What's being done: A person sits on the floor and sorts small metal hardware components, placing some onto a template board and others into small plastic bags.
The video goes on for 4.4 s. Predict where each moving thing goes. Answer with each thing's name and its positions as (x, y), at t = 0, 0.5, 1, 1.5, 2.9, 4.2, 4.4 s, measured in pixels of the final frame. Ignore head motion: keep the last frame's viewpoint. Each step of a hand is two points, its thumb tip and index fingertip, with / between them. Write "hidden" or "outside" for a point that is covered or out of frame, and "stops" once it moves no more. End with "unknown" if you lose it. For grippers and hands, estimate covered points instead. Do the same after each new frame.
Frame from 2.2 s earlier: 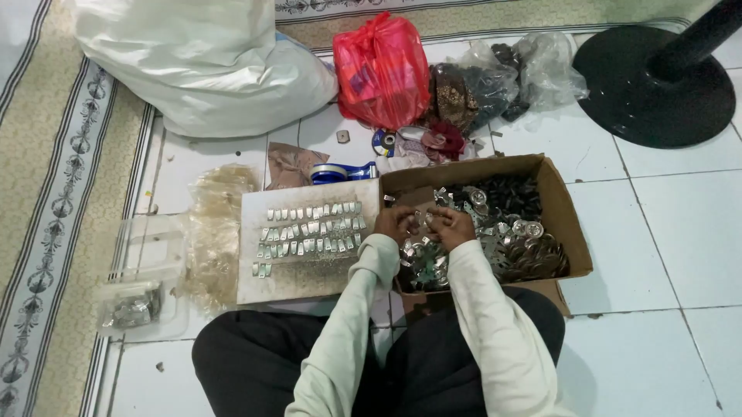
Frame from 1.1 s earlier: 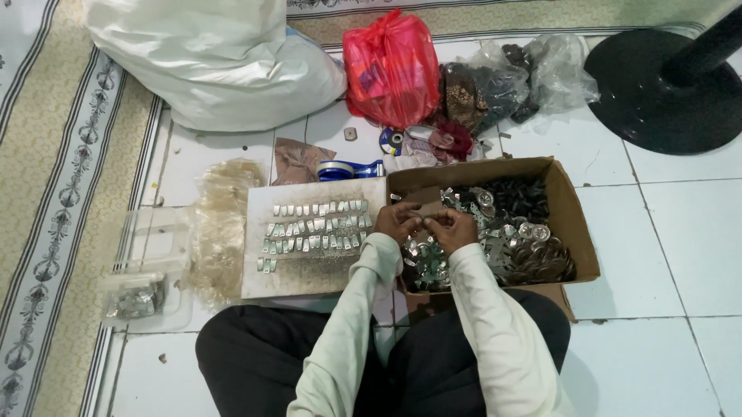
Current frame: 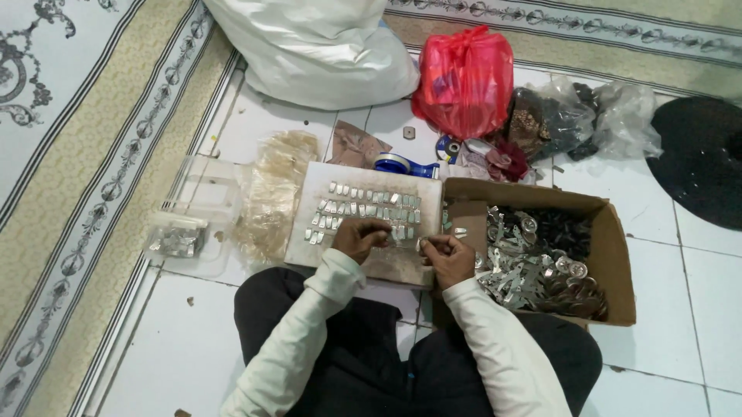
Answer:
small silver metal clip: (388, 234) (336, 237) (326, 232) (331, 244) (344, 245) stops
small silver metal clip: (420, 243) (345, 243) (337, 239) (341, 243) (355, 244) stops
left hand: (386, 235)/(391, 228) (335, 240)/(340, 235) (323, 237)/(328, 232) (334, 252)/(332, 251) (345, 252)/(344, 246) (424, 247)/(428, 243) (461, 241)/(463, 240)
right hand: (422, 242)/(428, 240) (346, 242)/(349, 239) (339, 245)/(343, 242) (347, 237)/(346, 248) (355, 253)/(354, 238) (471, 238)/(467, 226) (483, 249)/(482, 240)

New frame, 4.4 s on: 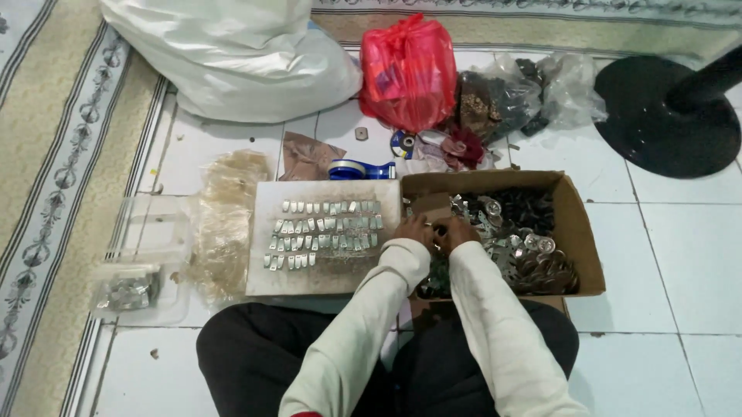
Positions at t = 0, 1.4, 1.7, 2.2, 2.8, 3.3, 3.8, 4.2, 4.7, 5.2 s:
small silver metal clip: hidden (429, 223) (426, 217) (428, 217) (428, 227) (369, 248) (340, 262) (341, 263) (331, 264) (349, 254)
small silver metal clip: hidden (447, 230) (443, 228) (435, 227) (435, 231) (411, 228) (349, 262) (349, 264) (362, 251) (372, 248)
left hand: (417, 236)/(420, 235) (435, 227)/(438, 217) (435, 219)/(431, 211) (432, 218)/(426, 214) (435, 228)/(435, 221) (376, 250)/(373, 245) (330, 270)/(329, 264) (334, 273)/(330, 263) (332, 273)/(322, 263) (354, 261)/(345, 256)
right hand: (440, 241)/(438, 232) (460, 224)/(464, 227) (449, 230)/(454, 225) (452, 224)/(450, 223) (448, 226)/(447, 223) (413, 232)/(414, 229) (342, 272)/(344, 265) (342, 270)/(341, 262) (357, 259)/(358, 248) (366, 252)/(369, 243)

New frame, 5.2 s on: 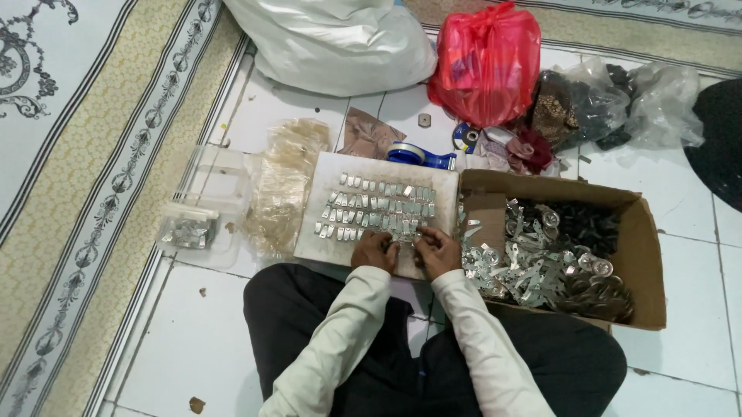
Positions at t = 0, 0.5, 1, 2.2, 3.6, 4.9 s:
small silver metal clip: (391, 241) (396, 247) hidden hidden (375, 236) (375, 236)
small silver metal clip: (416, 239) (406, 243) (399, 236) (385, 234) stops
left hand: (398, 247)/(390, 241) (395, 250)/(393, 251) (388, 258)/(381, 243) (372, 262)/(376, 244) (473, 255)/(465, 252) (481, 222)/(489, 216)
right hand: (414, 239)/(418, 231) (404, 250)/(406, 246) (404, 241)/(403, 238) (391, 238)/(391, 231) (485, 245)/(483, 244) (488, 233)/(493, 229)

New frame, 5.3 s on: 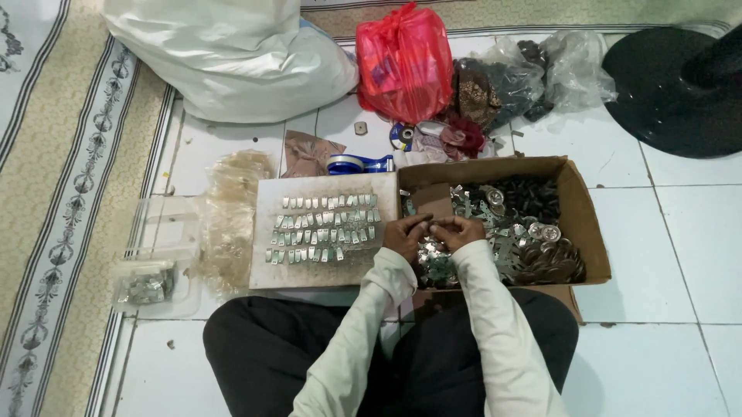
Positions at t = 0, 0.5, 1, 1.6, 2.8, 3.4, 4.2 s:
small silver metal clip: (424, 222) (364, 228) (348, 247) stops
small silver metal clip: (434, 225) (399, 227) (353, 247) (359, 249) stops
left hand: (424, 223)/(430, 214) (368, 236)/(361, 225) (344, 252)/(345, 246) (344, 254)/(345, 245) (426, 253)/(425, 258) (427, 239)/(431, 222) (419, 223)/(420, 220)
right hand: (432, 228)/(439, 223) (397, 234)/(401, 222) (355, 255)/(353, 245) (367, 252)/(361, 244) (429, 239)/(432, 239) (433, 242)/(434, 245) (430, 228)/(432, 223)

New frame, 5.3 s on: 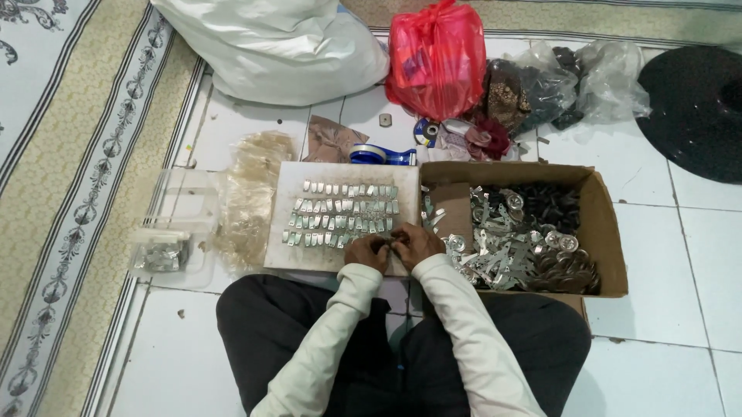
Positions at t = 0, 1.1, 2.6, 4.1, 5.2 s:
clear plastic bag: (250, 212) (250, 212) (250, 212) (259, 207) (339, 273)
left hand: (388, 249)/(383, 242) (443, 270)/(442, 270) (434, 233)/(435, 233) (250, 226)/(235, 225) (329, 268)/(326, 262)
right hand: (397, 246)/(395, 236) (443, 246)/(437, 236) (444, 228)/(442, 229) (448, 213)/(450, 220) (366, 234)/(367, 215)

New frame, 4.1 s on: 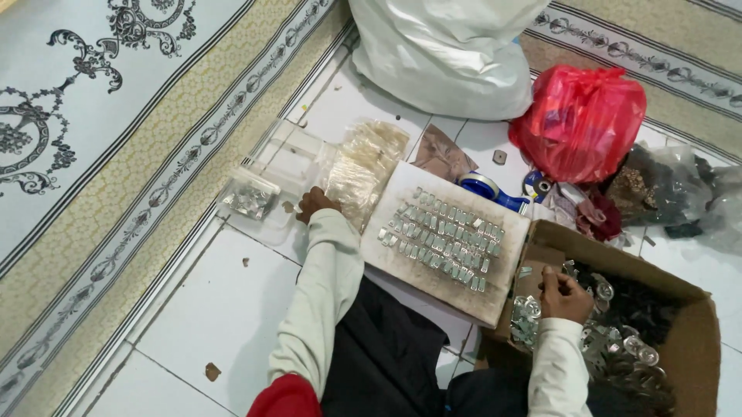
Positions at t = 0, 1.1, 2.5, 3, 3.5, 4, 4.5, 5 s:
clear plastic bag: (351, 188) (443, 290) (447, 272) (500, 343) (491, 362) (465, 336) (466, 325) (460, 331)
left hand: (338, 202)/(324, 196) (426, 280)/(423, 273) (379, 235)/(377, 224) (462, 357)/(453, 329) (470, 353)/(476, 347) (442, 316)/(449, 309) (441, 319)/(437, 308) (439, 311)/(437, 304)
right hand: (549, 270)/(547, 278) (492, 266)/(492, 246) (520, 277)/(522, 269) (504, 340)/(505, 334) (500, 358)/(502, 347) (482, 328)/(476, 316) (484, 320)/(491, 318) (462, 348)/(461, 321)

